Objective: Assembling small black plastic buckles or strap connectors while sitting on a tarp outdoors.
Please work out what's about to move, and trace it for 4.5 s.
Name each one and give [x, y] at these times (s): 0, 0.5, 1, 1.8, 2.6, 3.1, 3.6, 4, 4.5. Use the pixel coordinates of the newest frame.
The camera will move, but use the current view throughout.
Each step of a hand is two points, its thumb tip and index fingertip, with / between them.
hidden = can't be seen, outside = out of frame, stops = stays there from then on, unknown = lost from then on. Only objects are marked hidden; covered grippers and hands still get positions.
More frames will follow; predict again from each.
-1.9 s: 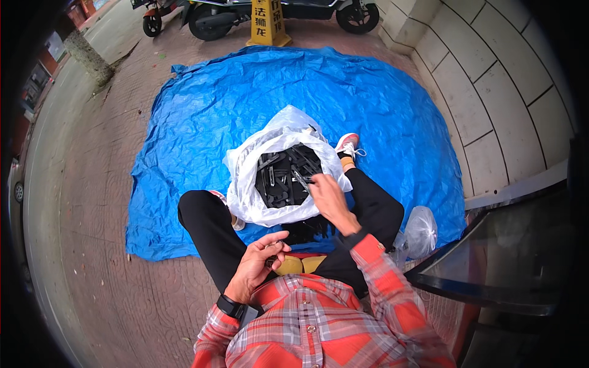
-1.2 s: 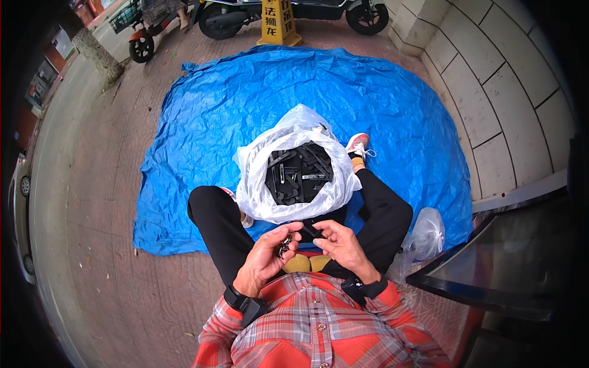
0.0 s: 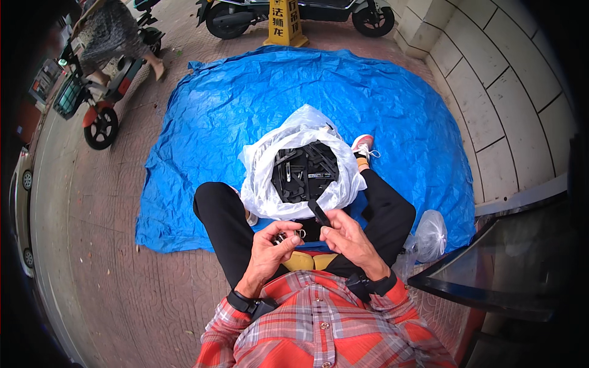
bunch of small metal rings: [281, 238] [285, 251] [291, 253] hidden hidden hidden hidden [285, 245] hidden
black plastic strap piece: [318, 213] [291, 245] [308, 229] [314, 231] [305, 241] [293, 251] [294, 240] [305, 234] [315, 231]
left hand: [299, 237]/[300, 227] [291, 235]/[299, 230] [296, 237]/[301, 224] [296, 236]/[301, 230] [299, 243]/[304, 235] [307, 257]/[304, 246] [306, 240]/[297, 238] [307, 241]/[299, 237] [304, 235]/[301, 233]
right hand: [321, 229]/[318, 220] [420, 191]/[416, 194] [307, 239]/[305, 226] [313, 239]/[311, 228] [322, 247]/[313, 242] [316, 246]/[314, 252] [296, 246]/[307, 233] [303, 234]/[308, 230] [316, 226]/[313, 233]

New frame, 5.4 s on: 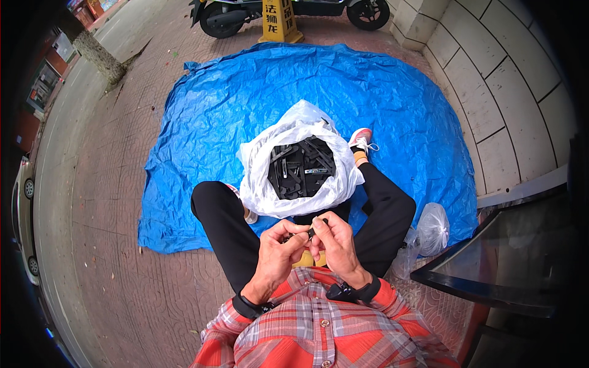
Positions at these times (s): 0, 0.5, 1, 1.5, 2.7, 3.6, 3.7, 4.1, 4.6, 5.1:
bunch of small metal rings: hidden hidden [287, 242] hidden hidden [291, 245] [298, 247] [286, 245] [279, 251] [277, 249]
black plastic strap piece: [314, 230] [312, 233] [300, 239] [297, 245] [294, 233] [303, 237] [307, 240] [349, 250] hidden hidden
left hand: [304, 235]/[306, 230] [304, 237]/[305, 232] [308, 239]/[307, 235] [306, 242]/[310, 234] [309, 241]/[309, 234] [317, 250]/[313, 234] [317, 250]/[314, 237] [294, 232]/[300, 231] [283, 234]/[294, 238] [281, 227]/[295, 233]

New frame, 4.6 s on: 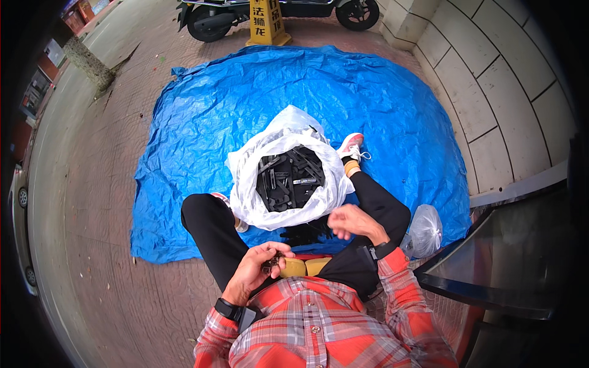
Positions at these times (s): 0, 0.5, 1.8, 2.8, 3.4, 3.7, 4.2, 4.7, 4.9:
bunch of small metal rings: [271, 264] [269, 263] [272, 257] hidden hidden [273, 251] [275, 254] hidden hidden
black plastic strap piece: hidden [303, 189] [308, 247] [294, 255] [287, 262] [285, 245] [297, 244] [305, 239] [306, 241]
left hand: [274, 247]/[285, 251] [272, 241]/[287, 246] [274, 241]/[286, 236] [292, 259]/[296, 249] [301, 266]/[300, 255] [299, 247]/[294, 238] [296, 248]/[292, 241] [289, 248]/[289, 245] [290, 246]/[291, 244]
right hand: [332, 221]/[333, 222] [310, 195]/[313, 188] [317, 256]/[311, 238] [307, 258]/[300, 252] [306, 258]/[304, 263] [297, 249]/[303, 238] [297, 239]/[301, 238] [300, 235]/[300, 243] [299, 239]/[300, 243]

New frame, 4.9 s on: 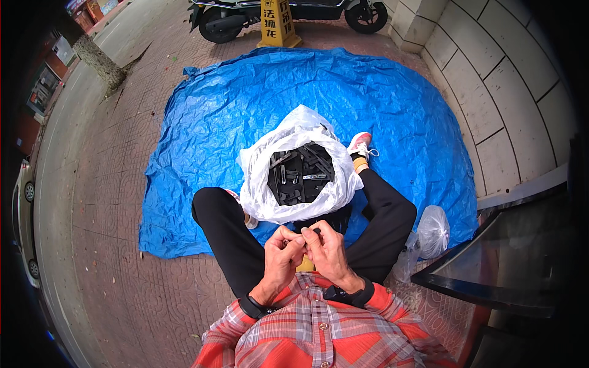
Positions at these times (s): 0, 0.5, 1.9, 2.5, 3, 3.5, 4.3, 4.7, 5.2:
black plastic strap piece: [314, 233] [306, 236] [313, 241] [314, 241] [307, 242] [300, 243] [311, 256] [311, 255] [309, 261]
left hand: [298, 237]/[299, 236] [289, 234]/[291, 223] [307, 242]/[309, 239] [308, 244]/[310, 240] [310, 245]/[311, 239] [303, 244]/[309, 235] [312, 261]/[312, 251] [314, 262]/[315, 250] [315, 271]/[317, 254]
right hand: [306, 230]/[308, 235] [310, 224]/[317, 227] [316, 227]/[315, 238] [320, 227]/[317, 237] [310, 248]/[316, 247] [313, 244]/[319, 238] [318, 248]/[314, 252] [322, 252]/[322, 244] [319, 260]/[312, 242]

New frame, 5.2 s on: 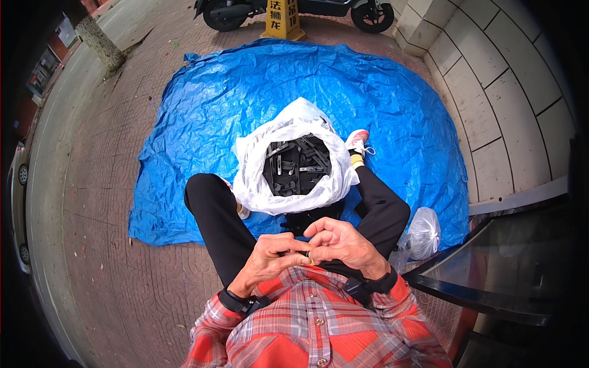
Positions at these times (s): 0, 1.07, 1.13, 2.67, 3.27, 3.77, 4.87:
bunch of small metal rings: hidden hidden [288, 245] [279, 234] [274, 229] [280, 233] hidden
black plastic strap piece: [304, 254] [327, 262] [336, 253] hidden hidden hidden hidden
black plastic strap piece with label: [311, 168] [311, 168] [311, 168] [328, 197] [317, 218] [306, 237] [291, 231]
left hand: [309, 264]/[312, 247] [303, 232]/[308, 237] [296, 230]/[304, 233] [285, 220]/[289, 223] [291, 231]/[294, 219] [294, 237]/[297, 226] [303, 231]/[298, 224]
right hand: [314, 253]/[307, 234] [319, 245]/[316, 252] [332, 237]/[329, 242] [324, 202]/[324, 185] [322, 229]/[318, 216] [315, 242]/[308, 237] [292, 234]/[302, 222]

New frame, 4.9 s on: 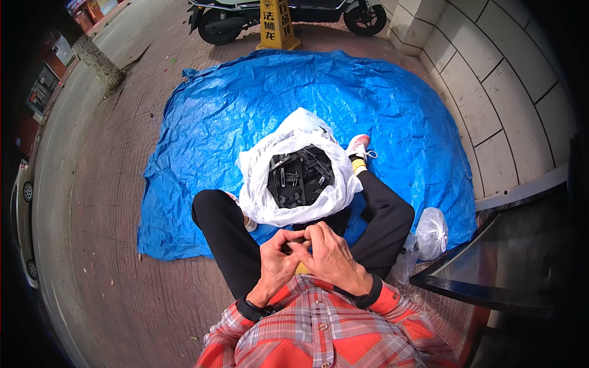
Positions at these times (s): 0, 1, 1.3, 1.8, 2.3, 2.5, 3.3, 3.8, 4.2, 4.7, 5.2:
black plastic strap piece with label: [296, 242] [315, 234] [316, 236] [313, 241] [315, 241] [315, 238] [300, 246] [306, 233] [296, 243] [301, 249] [303, 250]
left hand: [308, 241]/[303, 235] [302, 241]/[299, 240] [303, 242]/[305, 237] [304, 245]/[304, 243] [305, 247]/[303, 243] [304, 245]/[305, 243] [302, 247]/[308, 238] [288, 237]/[290, 225] [306, 252]/[307, 244] [315, 258]/[314, 247] [320, 263]/[320, 251]
right hand: [297, 245]/[307, 233] [312, 231]/[312, 239] [314, 231]/[314, 239] [316, 231]/[315, 244] [315, 233]/[314, 245] [314, 233]/[313, 243] [314, 247]/[324, 240] [322, 241]/[317, 246] [314, 243]/[309, 242] [321, 251]/[324, 246] [316, 252]/[316, 258]

